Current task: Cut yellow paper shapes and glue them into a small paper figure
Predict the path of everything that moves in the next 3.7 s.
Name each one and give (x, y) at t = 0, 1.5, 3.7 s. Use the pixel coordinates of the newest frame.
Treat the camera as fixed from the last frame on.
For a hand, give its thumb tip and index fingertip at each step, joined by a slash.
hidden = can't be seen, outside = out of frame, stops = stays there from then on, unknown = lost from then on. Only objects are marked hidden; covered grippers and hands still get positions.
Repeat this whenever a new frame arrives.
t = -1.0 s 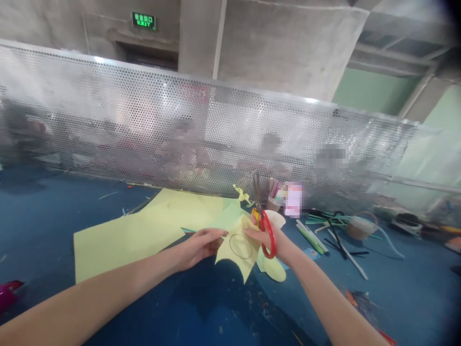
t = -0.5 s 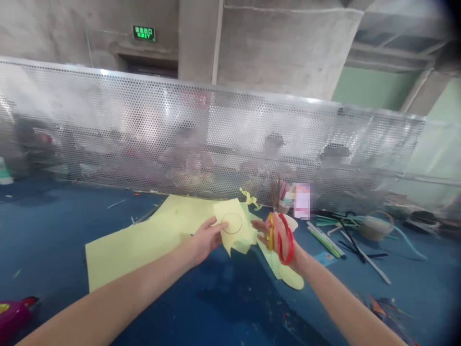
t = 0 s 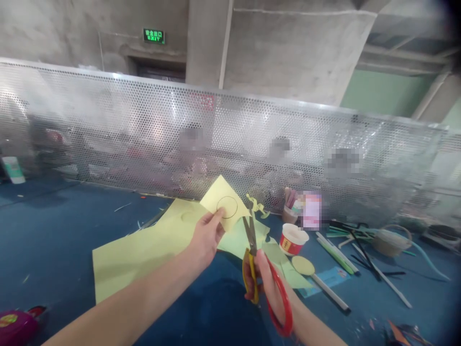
red and yellow scissors: (259, 271) hidden (271, 265)
yellow paper circle: (226, 208) (234, 217) (233, 218)
left hand: (225, 211)/(226, 209) (241, 223)/(241, 217) (241, 224)/(241, 222)

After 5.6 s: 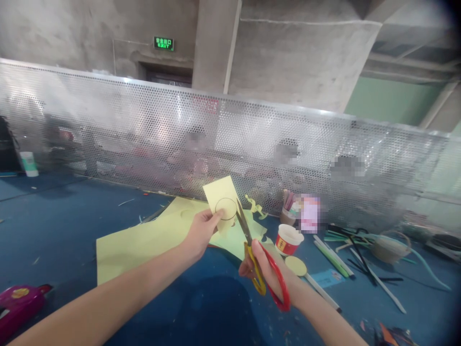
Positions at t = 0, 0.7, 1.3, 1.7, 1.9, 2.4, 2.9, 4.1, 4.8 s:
red and yellow scissors: hidden (262, 251) (261, 251) (260, 252) (260, 252) (258, 253) hidden (253, 258) (255, 258)
yellow paper circle: (225, 209) (236, 217) (234, 217) (232, 216) (232, 216) (229, 215) (228, 213) (226, 207) (234, 215)
left hand: (227, 210)/(231, 213) (237, 218)/(242, 224) (235, 217)/(241, 221) (234, 215)/(238, 223) (233, 215)/(236, 223) (229, 215)/(233, 221) (218, 205)/(231, 216) (229, 215)/(229, 222) (236, 223)/(236, 232)

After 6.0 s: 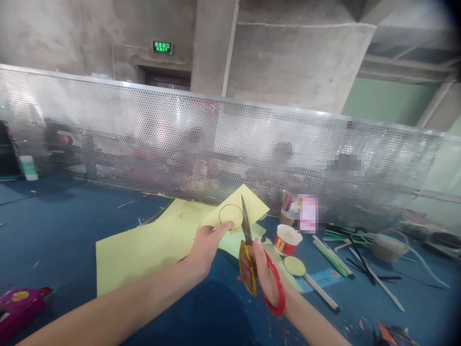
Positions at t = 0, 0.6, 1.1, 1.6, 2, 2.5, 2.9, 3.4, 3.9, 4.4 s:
yellow paper circle: (230, 216) (229, 215) (227, 214) (224, 212) (221, 211) (221, 214) (221, 216) (226, 219) stops
left hand: (231, 223)/(235, 229) (229, 220)/(227, 228) (228, 218)/(227, 223) (224, 217)/(223, 220) (217, 214)/(219, 217) unknown
right hand: (251, 237)/(251, 268) (248, 238)/(253, 271) (247, 239)/(252, 274) (246, 237)/(254, 272) (243, 241)/(253, 275) (241, 242)/(249, 278) (241, 246)/(243, 279) (245, 243)/(245, 279) (246, 241)/(247, 273) (242, 241)/(250, 273)

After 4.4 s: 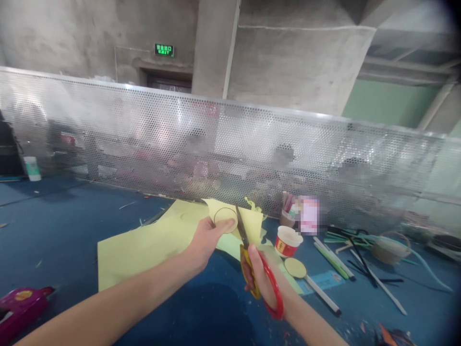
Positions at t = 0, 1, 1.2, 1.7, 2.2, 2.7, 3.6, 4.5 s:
yellow paper circle: (225, 219) (222, 217) (221, 215) (221, 212) (222, 211) (220, 209) (227, 221) (226, 222)
left hand: (234, 220)/(237, 221) (231, 219)/(232, 218) (229, 218)/(230, 217) (227, 215)/(227, 216) (227, 215)/(229, 214) (223, 212)/(224, 208) (234, 219)/(234, 223) (233, 220)/(235, 220)
right hand: (243, 242)/(251, 274) (241, 243)/(254, 274) (242, 243)/(253, 273) (243, 241)/(254, 274) (244, 242)/(254, 274) (242, 242)/(255, 278) (247, 241)/(239, 277) (247, 241)/(251, 275)

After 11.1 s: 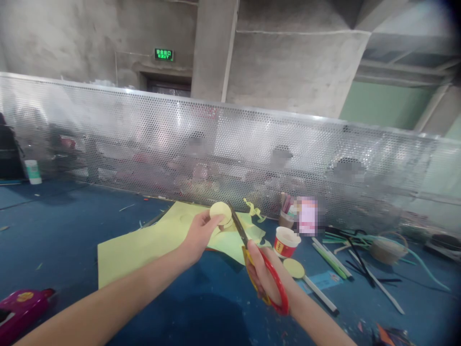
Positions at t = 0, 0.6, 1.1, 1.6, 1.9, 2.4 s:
red and yellow scissors: (254, 256) (254, 256) (251, 261) (252, 273) stops
yellow paper circle: (220, 213) (220, 212) (226, 226) (244, 260) (248, 257) (297, 272)
yellow paper offcut: (238, 234) (281, 282) stops
left hand: (223, 215)/(223, 223) (222, 215)/(222, 225) (233, 227)/(234, 225) (237, 260)/(244, 266) (245, 264)/(246, 260) (252, 298)/(255, 284)
right hand: (242, 240)/(257, 272) (241, 242)/(259, 273) (247, 259)/(255, 269) (249, 261)/(245, 245) (256, 256)/(251, 254) (299, 265)/(298, 270)

